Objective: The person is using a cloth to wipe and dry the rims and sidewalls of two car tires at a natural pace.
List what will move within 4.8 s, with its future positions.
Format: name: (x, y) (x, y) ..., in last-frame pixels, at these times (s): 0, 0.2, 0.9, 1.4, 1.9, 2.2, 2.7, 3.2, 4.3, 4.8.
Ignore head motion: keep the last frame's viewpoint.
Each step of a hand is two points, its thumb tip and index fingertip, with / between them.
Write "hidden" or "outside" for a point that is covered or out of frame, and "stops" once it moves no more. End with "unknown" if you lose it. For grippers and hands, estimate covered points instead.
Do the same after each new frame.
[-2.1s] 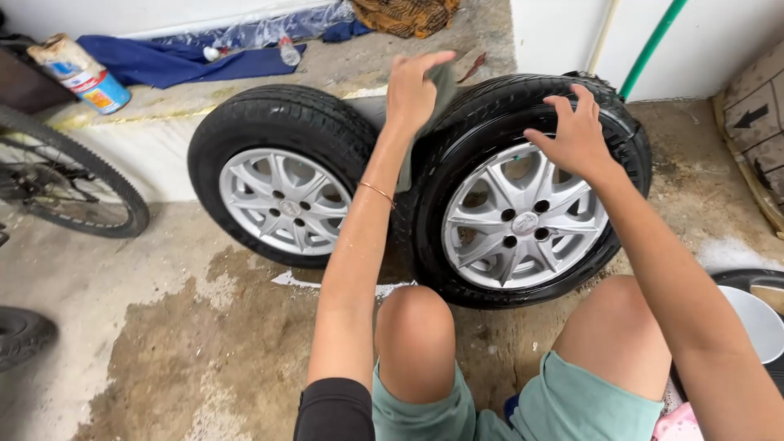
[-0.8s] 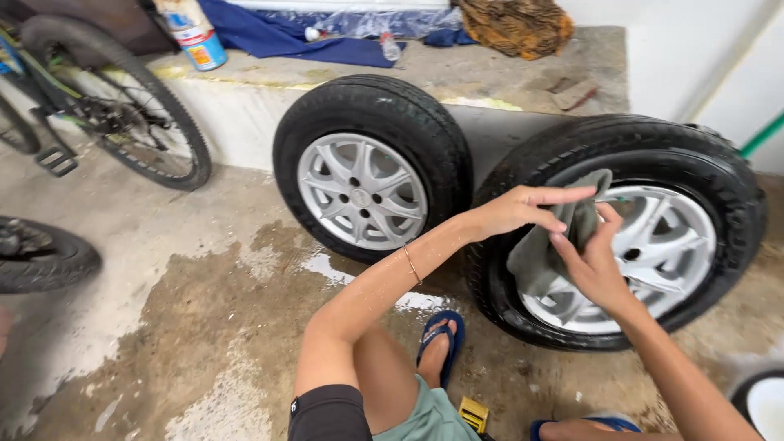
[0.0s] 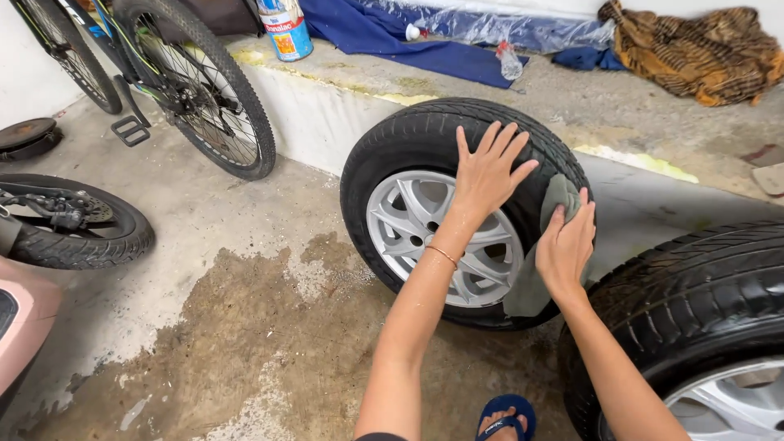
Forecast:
grey-green cloth: (545, 245) (522, 228) (489, 205) (747, 207) outside outside (640, 298) (496, 214) (696, 274) outside
car wheel with intact tire: (459, 214) (444, 206) (436, 200) (486, 237) (486, 237) (486, 237) (454, 215) (414, 186) (418, 188) (422, 199)
car wheel with torn tire: (692, 343) (692, 343) (692, 343) (692, 343) (752, 362) (733, 358) stops
left hand: (537, 163)/(525, 135) (493, 148)/(483, 120) (439, 118)/(424, 93) (701, 128)/(692, 59) outside (687, 233)/(659, 193) (558, 178)/(543, 153) (468, 127)/(459, 105) (477, 140)/(434, 111) (556, 211)/(537, 152)
right hand: (563, 208)/(587, 188) (523, 192)/(547, 167) (474, 162)/(480, 158) outside outside outside (543, 232)/(580, 199) (452, 187)/(483, 165) (741, 268)/(762, 250) outside

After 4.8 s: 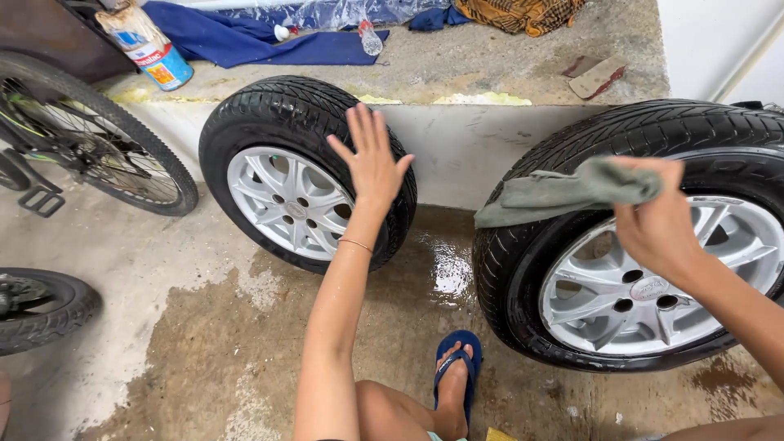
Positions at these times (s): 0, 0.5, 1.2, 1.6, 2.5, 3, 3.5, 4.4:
grey-green cloth: (570, 192) outside (726, 195) (768, 248) outside (755, 299) (622, 247) (608, 242)
car wheel with torn tire: (637, 239) (637, 239) (617, 245) (632, 258) (699, 318) (679, 278) (633, 244) (581, 213)
left hand: (415, 155)/(377, 109) (608, 201)/(552, 163) (558, 226)/(583, 240) (564, 267)/(589, 278) (622, 304)/(623, 292) (558, 232)/(581, 223) (504, 224)/(526, 242) (478, 229)/(470, 245)
right hand: (627, 188)/(597, 168) outside (701, 133)/(708, 139) (760, 191)/(757, 164) outside outside/(772, 205) (605, 154)/(614, 143) (649, 208)/(642, 200)

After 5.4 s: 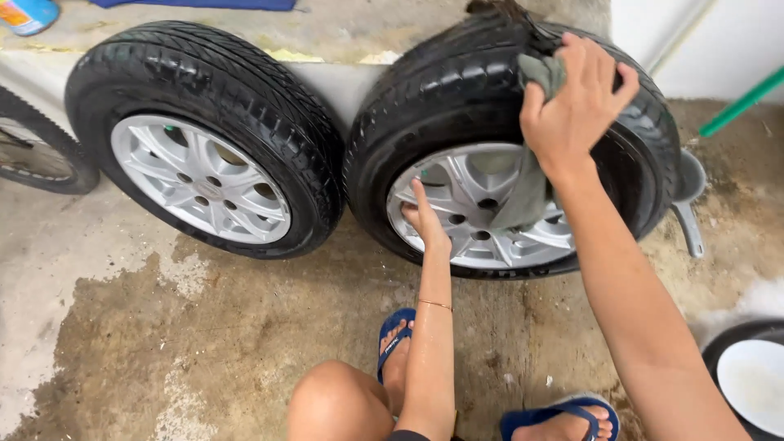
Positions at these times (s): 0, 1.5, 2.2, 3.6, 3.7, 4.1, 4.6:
grey-green cloth: (529, 153) (525, 266) (527, 286) (622, 205) (621, 203) (609, 206) (590, 221)
car wheel with torn tire: (511, 147) (522, 149) (508, 166) (520, 174) (519, 174) (512, 168) (509, 175)
left hand: (413, 181)/(412, 193) (429, 182)/(429, 190) (416, 190)/(423, 204) (444, 192)/(444, 228) (442, 192)/(443, 229) (431, 191)/(438, 223) (435, 195)/(428, 234)
right hand: (545, 79)/(555, 52) (532, 254)/(548, 222) (519, 256)/(537, 236) (632, 128)/(640, 132) (639, 123)/(644, 89) (617, 139)/(632, 90) (619, 178)/(629, 103)

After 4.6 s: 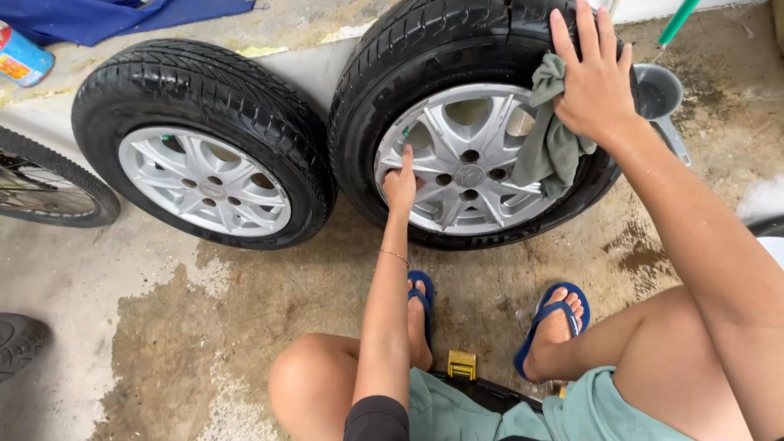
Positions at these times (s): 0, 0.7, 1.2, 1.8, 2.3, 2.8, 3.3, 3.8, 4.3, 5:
grey-green cloth: (548, 137) (565, 130) (527, 139) (494, 146) (476, 180) (482, 189) (477, 185) (467, 183) (472, 190) (434, 164)
car wheel with torn tire: (480, 120) (487, 116) (502, 117) stops
left hand: (408, 148)/(410, 185) (401, 118)/(378, 86) (413, 117)/(375, 62) (401, 107)/(378, 48) (401, 108)/(377, 49) stops
right hand: (567, 92)/(555, 16) (571, 61)/(569, 4) unknown

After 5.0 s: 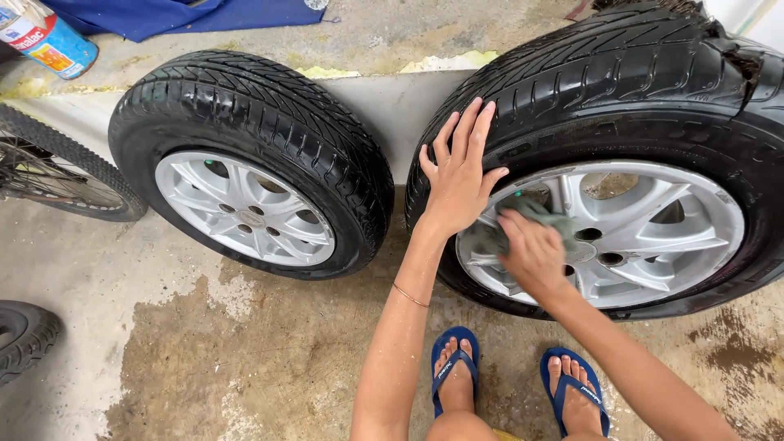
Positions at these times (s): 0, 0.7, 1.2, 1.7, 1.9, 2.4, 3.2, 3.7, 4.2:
grey-green cloth: (521, 229) (535, 240) (552, 250) (581, 232) (567, 229) (547, 202) (573, 258) (585, 211) (607, 209)
right hand: (504, 241)/(504, 219) (519, 247)/(511, 222) (539, 245)/(529, 235) (549, 238)/(539, 216) (537, 234)/(533, 215) (546, 205)/(543, 186) (560, 266)/(564, 242) (551, 214)/(586, 182) (583, 229)/(599, 206)

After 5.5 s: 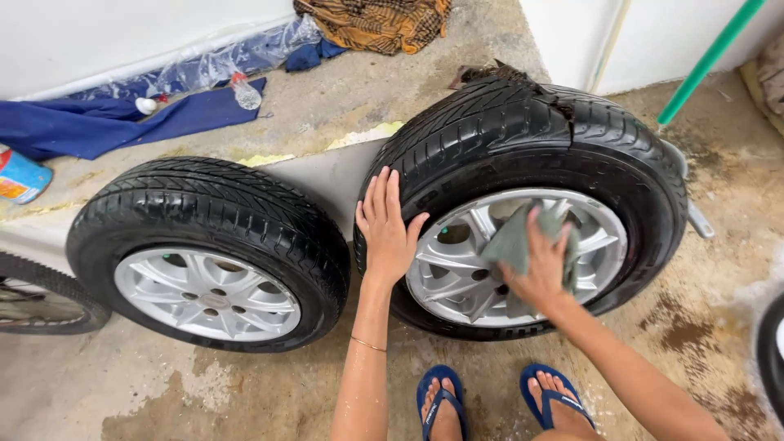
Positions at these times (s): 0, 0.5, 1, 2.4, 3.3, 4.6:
grey-green cloth: (527, 245) (486, 289) (530, 287) (505, 285) (536, 290) (462, 265)
left hand: (425, 214)/(394, 173) (424, 212)/(393, 173) (420, 212)/(394, 174) (417, 213)/(394, 176) (456, 271)/(426, 221) (420, 272)/(425, 254)
right hand: (504, 256)/(523, 214) (450, 296)/(440, 269) (504, 297)/(490, 281) (501, 281)/(500, 259) (548, 250)/(538, 218) (471, 277)/(453, 264)

